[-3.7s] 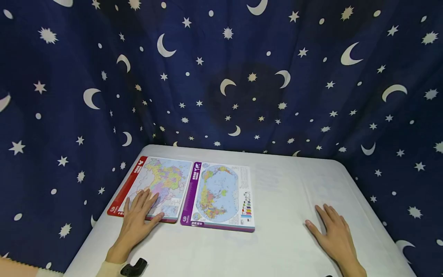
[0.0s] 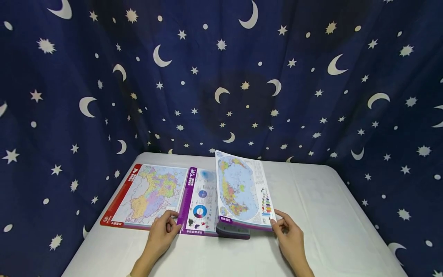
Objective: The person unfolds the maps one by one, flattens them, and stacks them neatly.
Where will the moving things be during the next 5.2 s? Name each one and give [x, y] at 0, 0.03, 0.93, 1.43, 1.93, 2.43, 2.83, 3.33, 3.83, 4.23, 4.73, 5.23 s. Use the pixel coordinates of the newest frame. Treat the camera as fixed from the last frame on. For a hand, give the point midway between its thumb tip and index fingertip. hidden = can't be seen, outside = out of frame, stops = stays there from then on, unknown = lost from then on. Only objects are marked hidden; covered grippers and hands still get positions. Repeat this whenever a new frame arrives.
purple-edged folding world map: [228, 196] [229, 196] [239, 196] [246, 196] [253, 196] [259, 196] [266, 196] [271, 198] [275, 201] [277, 203] stops
right hand: [280, 217] [281, 217] [301, 219] [311, 220] [326, 224] [342, 225] [354, 228] [366, 231] [382, 233] [391, 234] [393, 235] [392, 238]

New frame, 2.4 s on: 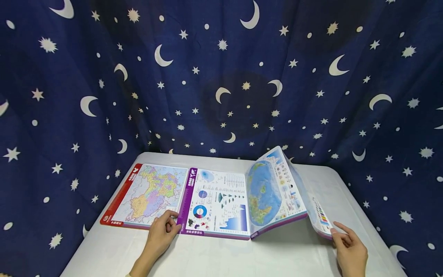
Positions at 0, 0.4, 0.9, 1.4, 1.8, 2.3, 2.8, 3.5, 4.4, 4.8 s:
purple-edged folding world map: [260, 196] [266, 197] [271, 199] [276, 202] [278, 204] stops
right hand: [343, 227] [356, 230] [368, 233] [383, 235] [392, 236] [395, 238] [393, 240] [372, 235] [320, 226] [298, 224]

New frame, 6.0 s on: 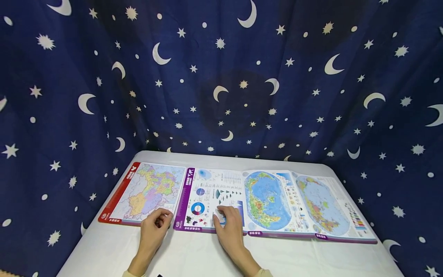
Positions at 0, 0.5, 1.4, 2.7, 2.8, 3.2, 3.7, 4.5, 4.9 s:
red-edged folding China map: [145, 192] [145, 192] [145, 192] [145, 194] [146, 194] [147, 193] [147, 190] [152, 187] [157, 185]
left hand: [177, 217] [160, 214] [113, 212] [114, 215] stops
right hand: [222, 214] [201, 216] [183, 219] [179, 213] [179, 212] [181, 213] [182, 210] [189, 206] [196, 206]

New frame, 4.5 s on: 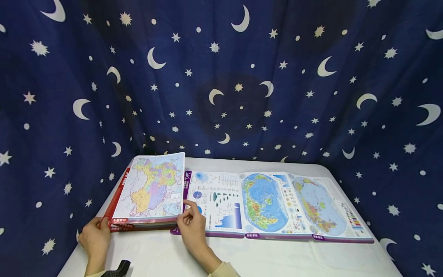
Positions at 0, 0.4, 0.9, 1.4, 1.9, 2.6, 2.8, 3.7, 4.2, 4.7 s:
red-edged folding China map: [149, 191] [154, 189] [158, 188] [166, 187] [175, 186] [184, 185] [188, 185] [197, 186] [200, 187] [201, 188]
right hand: [187, 210] [194, 210] [200, 208] [214, 205] [230, 203] [250, 203] [256, 203] [281, 205] [287, 207] [286, 206]

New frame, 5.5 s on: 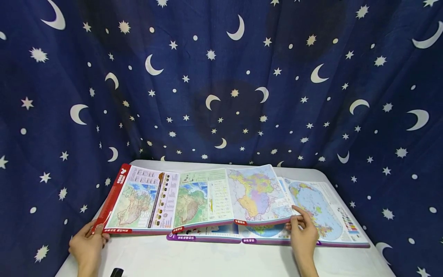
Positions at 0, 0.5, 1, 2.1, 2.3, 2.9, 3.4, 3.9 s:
red-edged folding China map: [202, 199] [209, 199] [220, 199] [242, 202] [249, 202] [260, 205] [266, 207] [267, 208]
left hand: [103, 224] [112, 222] [124, 221] [148, 218] [154, 219] [168, 221] [174, 223] [176, 226]
right hand: [302, 212] [312, 212] [327, 215] [354, 225] [361, 227] [378, 231] [384, 233] [386, 235]

